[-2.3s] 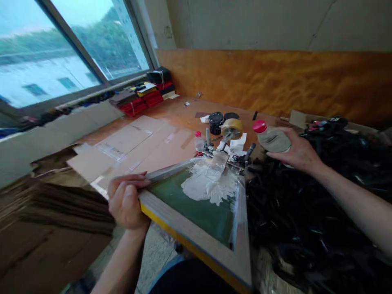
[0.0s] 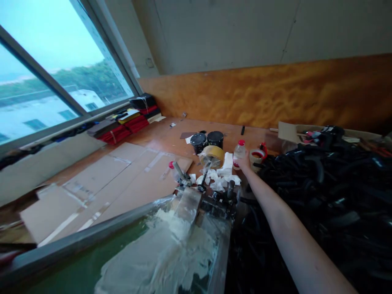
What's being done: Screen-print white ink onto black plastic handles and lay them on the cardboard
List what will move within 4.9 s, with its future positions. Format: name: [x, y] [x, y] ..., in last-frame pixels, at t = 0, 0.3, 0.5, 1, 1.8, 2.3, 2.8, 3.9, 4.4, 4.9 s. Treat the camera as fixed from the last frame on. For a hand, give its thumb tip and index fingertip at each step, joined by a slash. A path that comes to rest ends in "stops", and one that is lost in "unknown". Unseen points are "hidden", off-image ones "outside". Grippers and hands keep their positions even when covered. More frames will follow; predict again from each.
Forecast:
small ink squeegee: [187, 207] [187, 207] [187, 207] [176, 224] [188, 255] [198, 270] [219, 259] [184, 228] [180, 227] [169, 217]
right hand: [236, 158]/[236, 151] [248, 153]/[247, 145] [188, 207]/[189, 185] [162, 249]/[163, 240] [166, 291]/[171, 275] outside/[183, 291] [208, 279]/[204, 272] [165, 255]/[175, 244] [165, 250]/[174, 239] [155, 240]/[159, 230]

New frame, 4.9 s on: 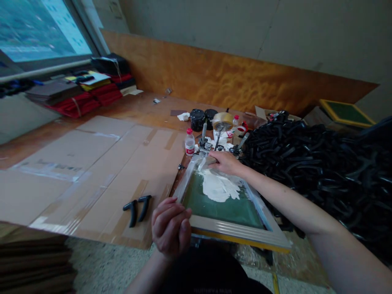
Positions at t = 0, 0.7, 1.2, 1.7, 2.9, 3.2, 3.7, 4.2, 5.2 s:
aluminium printing screen with green mesh: [222, 197] [224, 195] [224, 194] [224, 193] [225, 197] [224, 195] [225, 193] [247, 172] [243, 165]
small ink squeegee: [207, 161] [227, 166] [233, 166] [242, 169] [219, 165] [221, 164] [223, 159] [235, 153] [235, 153]
roll of tan packing tape: [223, 122] [223, 122] [223, 122] [223, 122] [223, 122] [223, 122] [223, 122] [228, 128] [231, 134]
left hand: [183, 218]/[192, 213] [183, 215]/[192, 211] [184, 216]/[192, 213] [183, 216]/[192, 211] [183, 217]/[192, 213] [184, 215]/[192, 211] [185, 214]/[192, 209] [194, 159]/[196, 157] [175, 142]/[192, 146]
right hand: [210, 168]/[210, 163] [229, 171]/[229, 167] [232, 173]/[233, 169] [242, 173]/[244, 169] [221, 170]/[223, 165] [222, 170]/[224, 164] [223, 164]/[224, 154] [263, 208]/[259, 208] [243, 199]/[233, 191]

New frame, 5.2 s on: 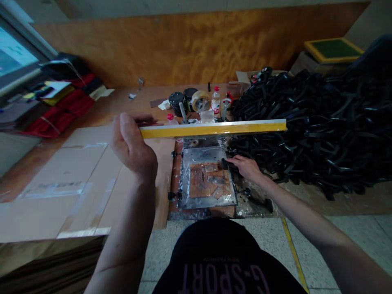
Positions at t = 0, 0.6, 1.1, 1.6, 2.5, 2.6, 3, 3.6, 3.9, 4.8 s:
aluminium printing screen with green mesh: [211, 128] [206, 143] [208, 177] [207, 175] [208, 148] [210, 128] [211, 130] [211, 130] [211, 130] [209, 172]
small ink squeegee: [207, 117] [207, 117] [205, 152] [207, 182] [202, 118] stops
black plastic handle: [230, 166] [208, 176] hidden hidden [208, 175] [208, 175] [191, 190] [134, 202] [138, 201] [135, 203]
black plastic handle: [260, 201] [260, 201] [260, 201] [260, 201] [260, 201] [260, 201] [260, 201] [260, 197] [218, 174] hidden
left hand: [122, 119]/[148, 121] [111, 133]/[152, 139] [185, 191]/[183, 186] [186, 192]/[183, 185] [150, 150]/[166, 148] [149, 139]/[165, 137] [192, 185]/[200, 189] [139, 203]/[138, 209] [144, 191]/[142, 199] [167, 176]/[175, 171]
right hand: [236, 166]/[225, 162] [205, 188]/[200, 180] [211, 155]/[209, 145] [215, 182]/[212, 184] [233, 141]/[236, 144] [223, 161]/[228, 162] [201, 187]/[204, 187] [261, 196]/[261, 198] [228, 179]/[225, 177] [233, 156]/[229, 154]

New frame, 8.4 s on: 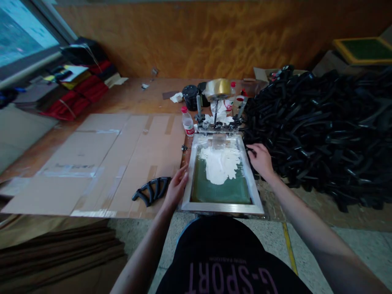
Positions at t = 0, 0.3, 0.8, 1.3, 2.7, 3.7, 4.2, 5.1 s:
aluminium printing screen with green mesh: [220, 171] [219, 172] [219, 172] [229, 155] [232, 127] [220, 172] [220, 172] [237, 128]
small ink squeegee: [219, 142] [217, 155] [220, 177] [221, 127] [221, 127] [214, 151] [216, 171] [219, 112]
roll of tan packing tape: [218, 89] [218, 93] [218, 93] [216, 92] [217, 94] [217, 94] [217, 94] [215, 97]
black plastic handle: hidden hidden hidden hidden [247, 157] hidden hidden [221, 172]
left hand: [188, 173]/[188, 168] [193, 179]/[190, 172] [193, 178]/[191, 173] [172, 149]/[186, 149] unknown
right hand: [244, 154]/[242, 145] [219, 160]/[217, 158] [226, 176]/[220, 177] [247, 134]/[245, 133] [248, 160]/[246, 155] [216, 157]/[215, 151] [223, 174]/[220, 175] [226, 170]/[230, 169]

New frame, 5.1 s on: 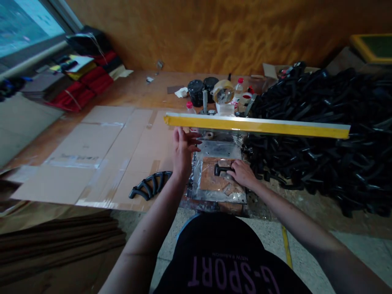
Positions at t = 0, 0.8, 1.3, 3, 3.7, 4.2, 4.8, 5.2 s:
black plastic handle: [140, 193] [140, 193] [140, 193] [140, 193] [136, 190] [137, 190] [137, 186] [136, 185]
black plastic handle: [224, 170] [205, 173] [206, 172] [132, 197] [126, 198] [127, 197] [127, 194] [126, 192]
black plastic handle: hidden [251, 169] [251, 169] [214, 170] stops
left hand: [184, 133]/[195, 132] [212, 181]/[206, 184] [213, 180]/[206, 182] [137, 193]/[139, 204] [140, 193]/[141, 189] [141, 193]/[144, 192] [140, 190]/[145, 190] [140, 189]/[141, 185]
right hand: [229, 168]/[234, 168] [256, 170]/[249, 167] [255, 173]/[248, 168] [206, 171]/[208, 166] [156, 184]/[158, 183] stops

